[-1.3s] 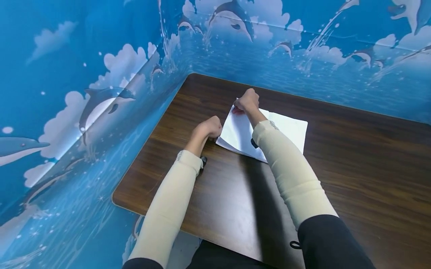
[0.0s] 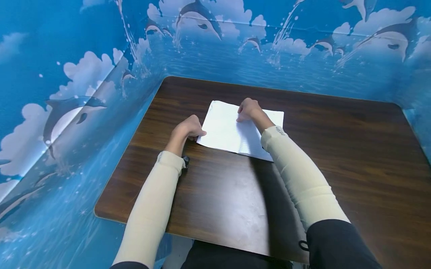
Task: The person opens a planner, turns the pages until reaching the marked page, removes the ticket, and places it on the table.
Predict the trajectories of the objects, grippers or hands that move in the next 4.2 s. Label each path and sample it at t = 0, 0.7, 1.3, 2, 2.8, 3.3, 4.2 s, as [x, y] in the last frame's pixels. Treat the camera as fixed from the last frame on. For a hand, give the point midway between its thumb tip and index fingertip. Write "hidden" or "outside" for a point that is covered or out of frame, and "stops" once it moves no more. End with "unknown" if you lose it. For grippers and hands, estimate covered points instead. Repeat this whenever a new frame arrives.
right hand: [233, 117] [270, 122] [270, 123] [277, 122] [277, 113] [273, 102] [223, 89]

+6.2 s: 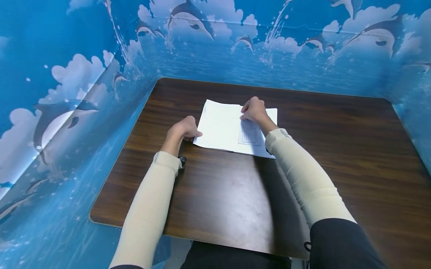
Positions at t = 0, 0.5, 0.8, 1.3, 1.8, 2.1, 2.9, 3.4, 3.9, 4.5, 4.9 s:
white lined planner notebook: [238, 129] [237, 128] [237, 127] [237, 128] [238, 127] [237, 127] [237, 127] [236, 129] [233, 129] stops
printed paper ticket: [250, 129] [250, 129] [250, 129] [250, 129] [250, 129] [250, 129] [247, 122] [243, 121] hidden hidden hidden
right hand: [237, 115] [264, 116] [266, 117] [265, 117] [266, 117] [267, 117] [269, 107] [254, 92] [224, 87] [201, 98] [201, 111]

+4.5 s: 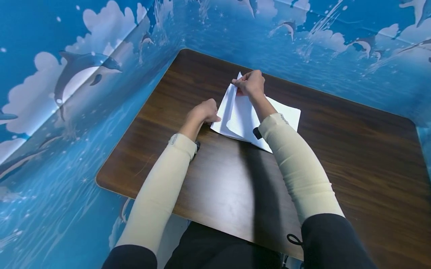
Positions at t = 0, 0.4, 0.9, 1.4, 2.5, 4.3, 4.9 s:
white lined planner notebook: [253, 120] [254, 120] [255, 120] [258, 121] [260, 121] [263, 120] [265, 121]
left hand: [211, 120] [211, 119] [217, 116] [215, 118] [215, 119] [218, 121] [221, 121]
right hand: [230, 82] [225, 96] [222, 100] [236, 106] [266, 113] unknown

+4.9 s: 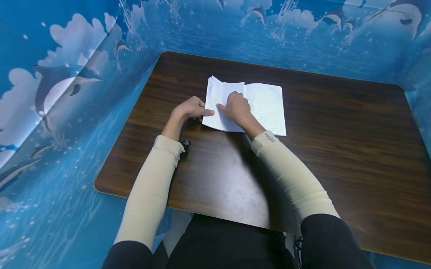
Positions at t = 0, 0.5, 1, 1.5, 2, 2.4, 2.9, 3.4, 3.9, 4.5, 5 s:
printed paper ticket: [232, 96] [232, 93] [235, 88] [242, 80] [270, 69] [305, 73] [323, 101] [317, 107] stops
left hand: [203, 115] [203, 116] [201, 114] [202, 114] [203, 114] [203, 114] [203, 115] [202, 112] [201, 109] [201, 103] unknown
right hand: [220, 104] [222, 107] [226, 101] [238, 87] [269, 70] [305, 72] [327, 101] [320, 110] [283, 113] [279, 111] unknown

